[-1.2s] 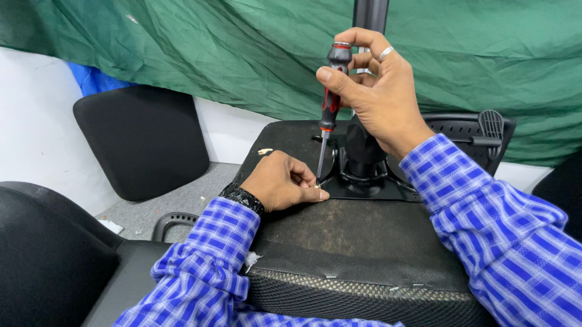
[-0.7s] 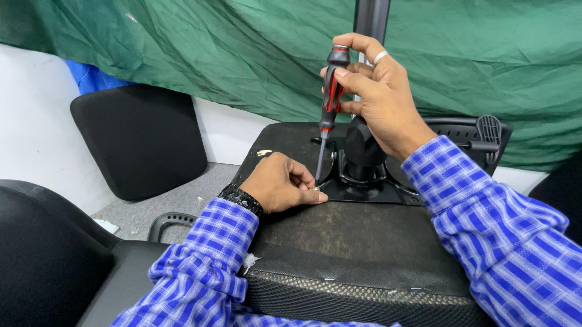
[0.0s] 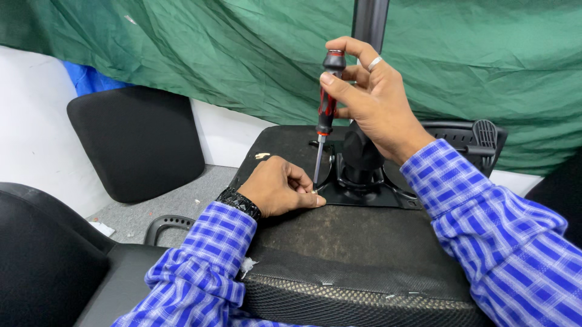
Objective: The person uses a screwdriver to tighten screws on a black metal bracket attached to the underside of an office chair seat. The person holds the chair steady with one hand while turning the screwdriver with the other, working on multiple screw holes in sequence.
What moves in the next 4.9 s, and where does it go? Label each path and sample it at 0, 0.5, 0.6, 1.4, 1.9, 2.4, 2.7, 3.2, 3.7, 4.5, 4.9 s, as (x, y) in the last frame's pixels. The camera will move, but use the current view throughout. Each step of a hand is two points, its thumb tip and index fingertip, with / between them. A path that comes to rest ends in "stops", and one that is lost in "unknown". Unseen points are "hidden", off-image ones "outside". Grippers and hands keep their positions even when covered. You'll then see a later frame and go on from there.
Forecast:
red and black screwdriver: (326, 107) (327, 108) (327, 108) (340, 99) (338, 106) (331, 108) (327, 107) stops
right hand: (327, 81)/(328, 49) (330, 81)/(331, 50) (328, 84)/(333, 50) (353, 69)/(359, 42) (345, 74)/(349, 46) (335, 78)/(340, 48) (326, 85)/(333, 47) (330, 78)/(329, 49) stops

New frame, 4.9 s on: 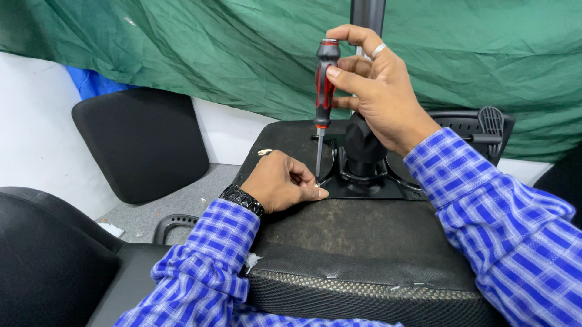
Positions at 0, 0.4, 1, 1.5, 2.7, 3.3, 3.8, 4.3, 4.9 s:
red and black screwdriver: (324, 99) (326, 99) (326, 99) (327, 99) (324, 99) (325, 99) (325, 99) (329, 95) (337, 90)
left hand: (323, 195)/(311, 194) (313, 193)/(312, 191) (311, 193)/(312, 192) (317, 195)/(313, 193) stops
right hand: (328, 73)/(331, 38) (329, 72)/(333, 39) (328, 68)/(330, 37) (329, 68)/(333, 38) (326, 73)/(328, 37) (328, 72)/(328, 39) (327, 72)/(328, 34) (337, 69)/(341, 30) (350, 62)/(361, 27)

